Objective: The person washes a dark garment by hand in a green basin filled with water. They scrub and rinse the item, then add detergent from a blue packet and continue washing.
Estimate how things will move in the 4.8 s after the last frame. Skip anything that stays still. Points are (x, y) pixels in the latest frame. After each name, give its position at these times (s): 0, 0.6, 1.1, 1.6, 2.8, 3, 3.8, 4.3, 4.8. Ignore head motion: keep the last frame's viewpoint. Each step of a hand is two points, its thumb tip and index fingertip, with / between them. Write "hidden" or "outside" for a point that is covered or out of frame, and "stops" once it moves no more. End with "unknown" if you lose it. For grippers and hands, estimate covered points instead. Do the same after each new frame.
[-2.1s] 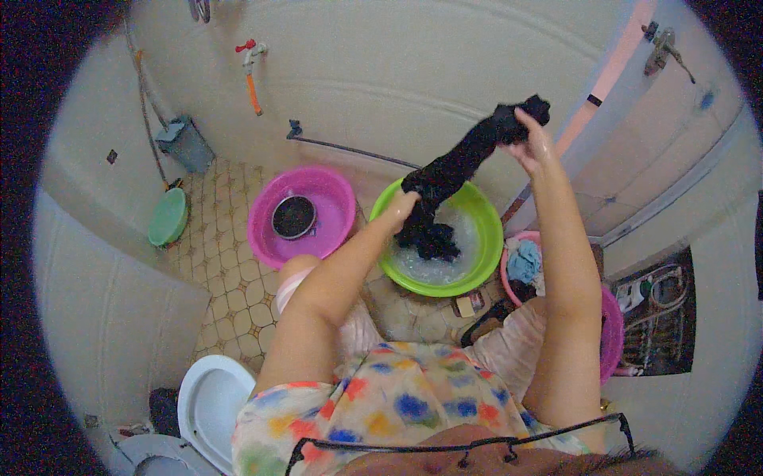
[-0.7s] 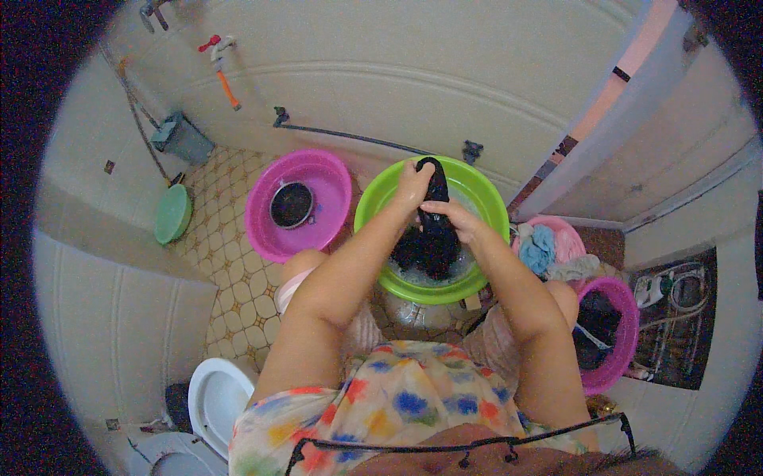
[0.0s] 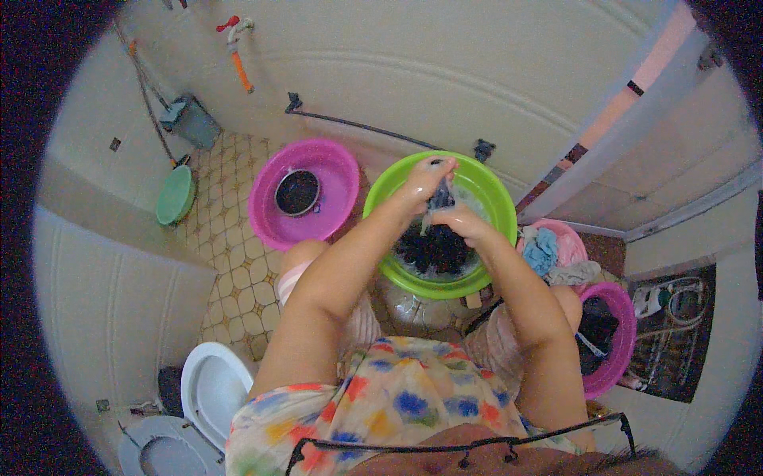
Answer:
black garment: (435, 230) (443, 225) (461, 191) (441, 173) (444, 167) (441, 162) stops
left hand: (453, 160)/(455, 168) (441, 157)/(445, 168) (466, 208)/(459, 180) (450, 157)/(451, 161) (459, 173)/(448, 160) (459, 175)/(452, 170) (445, 160)/(447, 158) (448, 163)/(444, 160) (448, 169)/(440, 156)
right hand: (429, 217)/(428, 206) (428, 213)/(436, 200) (446, 183)/(459, 168) (470, 159)/(447, 166) (427, 196)/(433, 190) (430, 184)/(437, 174) (465, 168)/(440, 177) (424, 211)/(420, 199) (417, 204)/(424, 192)

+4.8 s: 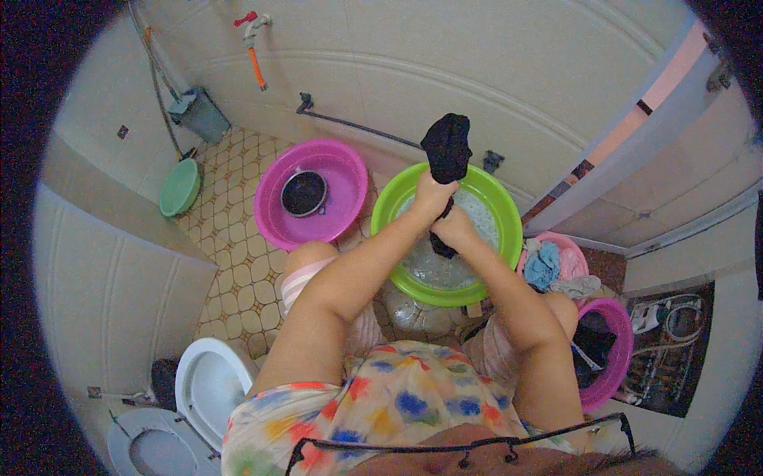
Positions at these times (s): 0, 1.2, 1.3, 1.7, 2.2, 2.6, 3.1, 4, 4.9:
black garment: (446, 176) (436, 176) (436, 176) (441, 171) (436, 187) (424, 209) (436, 241) (651, 347) (574, 381)
left hand: (456, 183)/(448, 169) (446, 170)/(446, 169) (446, 169)/(446, 168) (449, 169)/(448, 168) (445, 177)/(440, 166) (424, 207)/(417, 169) (435, 204)/(426, 180) (529, 252)/(525, 235) (560, 323)/(559, 319)
right hand: (424, 216)/(431, 204) (432, 221)/(424, 206) (430, 227)/(423, 210) (432, 230)/(433, 215) (422, 235)/(428, 216) (453, 197)/(466, 166) (420, 240)/(446, 195) (644, 308)/(640, 298) (564, 367)/(576, 353)

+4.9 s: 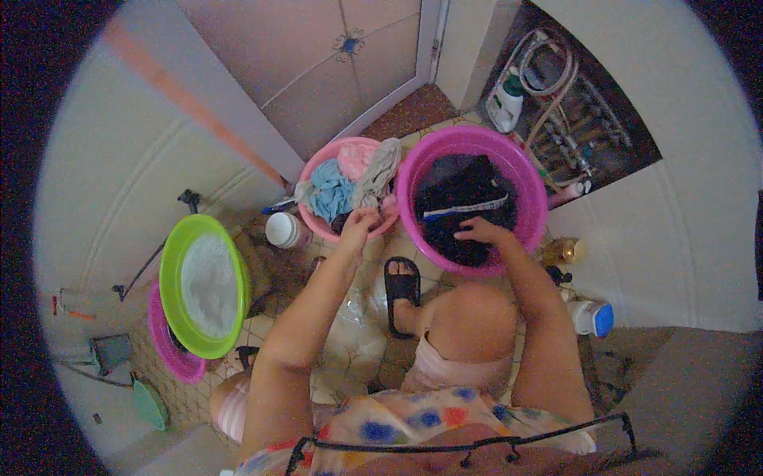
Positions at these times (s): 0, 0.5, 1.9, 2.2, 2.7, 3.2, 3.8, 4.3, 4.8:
black garment: (463, 244) (471, 219) stops
dark grey garment: (465, 194) (469, 198) (409, 117) (346, 146) (166, 288) (221, 267) (196, 291) (208, 282) (232, 256)
left hand: (373, 216)/(373, 212) (366, 229)/(368, 226) (379, 187)/(344, 155) (279, 162)/(300, 150) (145, 264)/(148, 247) (186, 287)/(181, 274) (183, 280)/(179, 268) (239, 295)/(215, 258) (258, 286)/(245, 261)
right hand: (460, 234)/(462, 208) (443, 194)/(443, 184) outside outside (197, 204)/(201, 197) (303, 229)/(290, 202) (205, 249)/(194, 247) (249, 296)/(220, 261) (268, 280)/(244, 252)

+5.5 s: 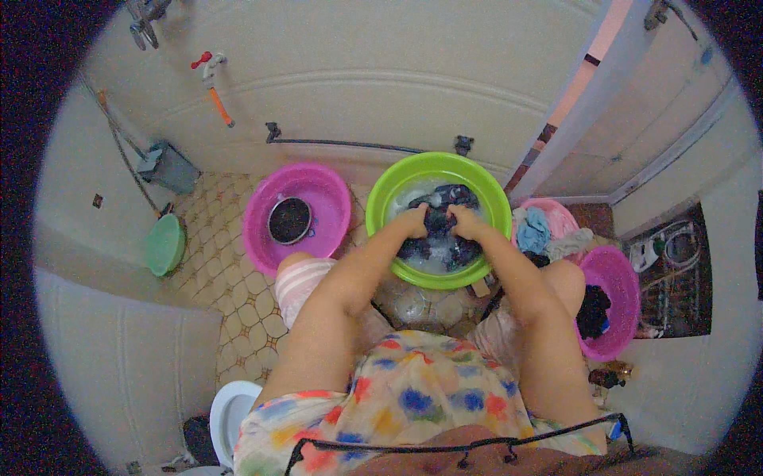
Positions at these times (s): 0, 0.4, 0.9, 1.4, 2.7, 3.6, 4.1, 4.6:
dark grey garment: (439, 226) (433, 228) (441, 224) (447, 216) (459, 190) (442, 225) (461, 211) (449, 215)
left hand: (424, 235)/(425, 209) (415, 216)/(421, 186) (414, 211)/(428, 175) (406, 216)/(400, 191) (454, 229)/(448, 195) (443, 203)/(446, 190) (434, 201)/(431, 193) (444, 164)/(448, 162)
right hand: (450, 234)/(451, 216) (454, 226)/(450, 197) (446, 227)/(448, 205) (475, 173)/(472, 160) (492, 140)/(481, 132) (448, 211)/(445, 191) (495, 164)/(486, 156) (448, 204)/(453, 164)

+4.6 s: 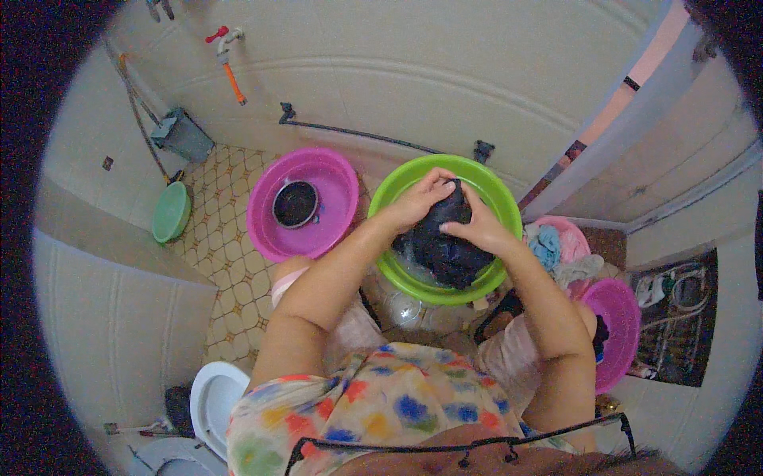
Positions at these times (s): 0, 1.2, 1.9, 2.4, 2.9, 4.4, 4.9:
dark grey garment: (446, 238) (458, 234) (471, 218) (450, 239) (467, 233) (446, 228) (438, 214)
frosted panel door: (644, 137) (644, 137) (644, 137) (644, 137) (644, 137) (670, 143) (665, 133)
left hand: (447, 182)/(452, 179) (448, 208)/(441, 191) (438, 204)/(439, 192) (438, 185)/(439, 169) (451, 234)/(450, 198) (439, 217)/(427, 209) (432, 192)/(419, 191)
right hand: (447, 226)/(458, 181) (472, 187)/(474, 180) (531, 163)/(527, 152) (453, 205)/(458, 186) (510, 179)/(508, 179) (548, 188)/(553, 185) (547, 196)/(551, 197)

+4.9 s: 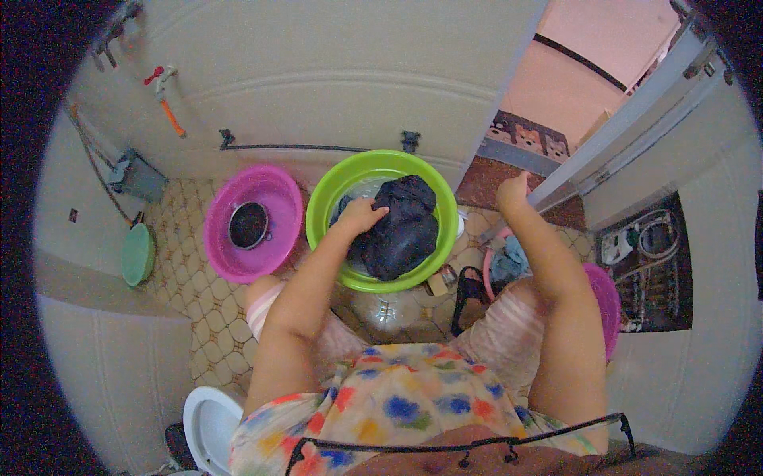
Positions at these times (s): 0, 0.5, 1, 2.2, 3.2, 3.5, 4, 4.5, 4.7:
dark grey garment: (396, 228) (401, 228) (417, 246) (402, 261) (409, 264) (411, 266) (416, 263) (417, 272) (411, 275)
frosted panel door: (644, 133) (638, 229) stops
left hand: (387, 207)/(374, 206) (378, 176)/(390, 167) (411, 228)/(398, 200) (390, 208)/(389, 202) (399, 207)/(399, 197) (404, 239)/(403, 227) (393, 254)/(392, 244) (409, 252)/(419, 238) (398, 227)/(398, 210)
right hand: (510, 197)/(515, 197) (425, 194)/(417, 170) (453, 191)/(445, 169) (409, 214)/(415, 211) (423, 216)/(426, 214) (446, 205)/(448, 208) (446, 201)/(450, 208) (419, 224)/(420, 212) (416, 235)/(416, 222)

